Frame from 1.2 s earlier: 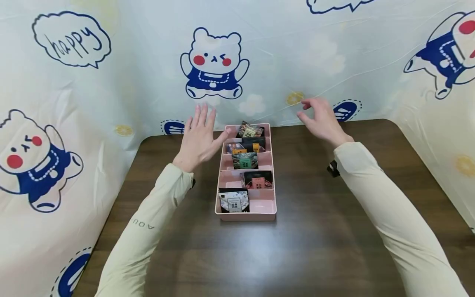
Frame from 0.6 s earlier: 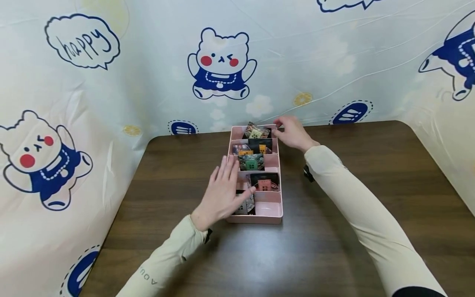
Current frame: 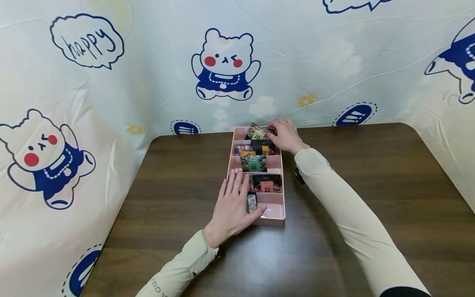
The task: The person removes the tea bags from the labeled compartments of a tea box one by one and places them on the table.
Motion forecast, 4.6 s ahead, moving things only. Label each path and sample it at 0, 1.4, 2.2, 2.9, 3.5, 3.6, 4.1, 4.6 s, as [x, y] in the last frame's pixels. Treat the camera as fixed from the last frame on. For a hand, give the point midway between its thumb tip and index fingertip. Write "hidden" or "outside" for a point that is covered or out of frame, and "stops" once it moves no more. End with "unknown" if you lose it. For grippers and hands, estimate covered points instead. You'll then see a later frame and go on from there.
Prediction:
black tea bag with pale yellow label: [259, 133] [259, 134] [260, 135] [262, 135] [265, 133] [265, 133] [269, 128] [274, 127]
right hand: [261, 130] [259, 135] [262, 134] [264, 135] [267, 129] [267, 127] [270, 120] [275, 118]

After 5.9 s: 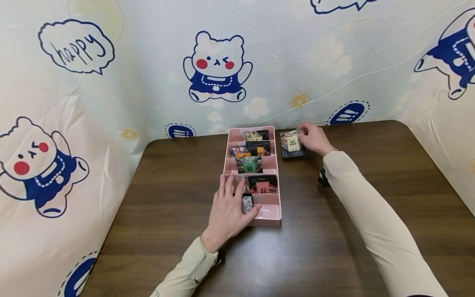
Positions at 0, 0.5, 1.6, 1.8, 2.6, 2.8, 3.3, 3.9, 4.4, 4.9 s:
right hand: [293, 130] [292, 136] [294, 139] [294, 140] [290, 137] [285, 133] [262, 129] [257, 132] stops

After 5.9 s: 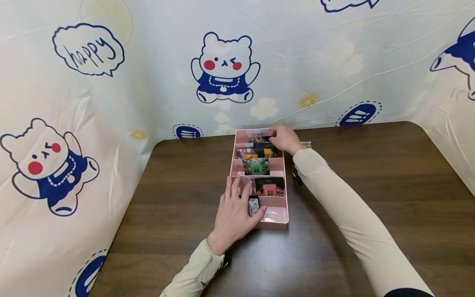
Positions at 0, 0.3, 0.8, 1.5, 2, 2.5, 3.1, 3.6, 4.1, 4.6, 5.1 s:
black tea bag with pale yellow label: [261, 139] [261, 139] [262, 138] [263, 134] [266, 129] [274, 122] [291, 125] [306, 128] [318, 133] [327, 140] [331, 144]
right hand: [262, 137] [263, 137] [266, 136] [268, 130] [271, 123] [280, 115] [297, 113] [313, 116] [324, 121] [332, 127] [336, 131]

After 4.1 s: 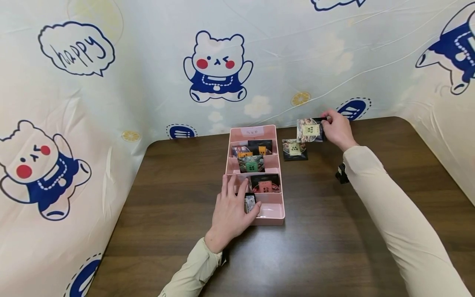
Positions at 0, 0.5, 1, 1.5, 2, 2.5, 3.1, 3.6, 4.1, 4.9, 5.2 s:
black tea bag with pale yellow label: [311, 130] [320, 136] [324, 141] [327, 145] stops
right hand: [317, 118] [324, 124] [328, 128] [331, 132] [332, 135] [330, 136] [332, 135] [333, 135] [325, 129] [271, 139] [256, 153]

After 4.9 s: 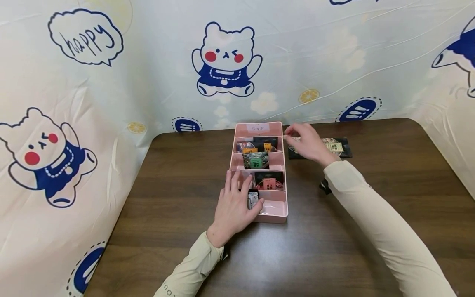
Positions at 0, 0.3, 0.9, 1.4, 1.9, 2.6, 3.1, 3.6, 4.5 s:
black tea bag with green label: [256, 161] [256, 161] [256, 161] [256, 161] [256, 161] [259, 160] [261, 156] [265, 154] [274, 146]
right hand: [277, 136] [262, 150] [256, 155] [256, 155] [257, 154] [259, 152] [260, 149] [264, 145] [276, 134]

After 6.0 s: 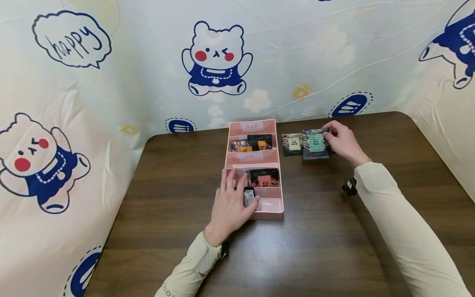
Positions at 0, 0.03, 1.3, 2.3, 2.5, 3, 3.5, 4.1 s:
black tea bag with green label: [316, 144] [317, 144] [359, 145] stops
right hand: [318, 130] [319, 130] [363, 129] [367, 130] [366, 130] [366, 131] [366, 132] [361, 130]

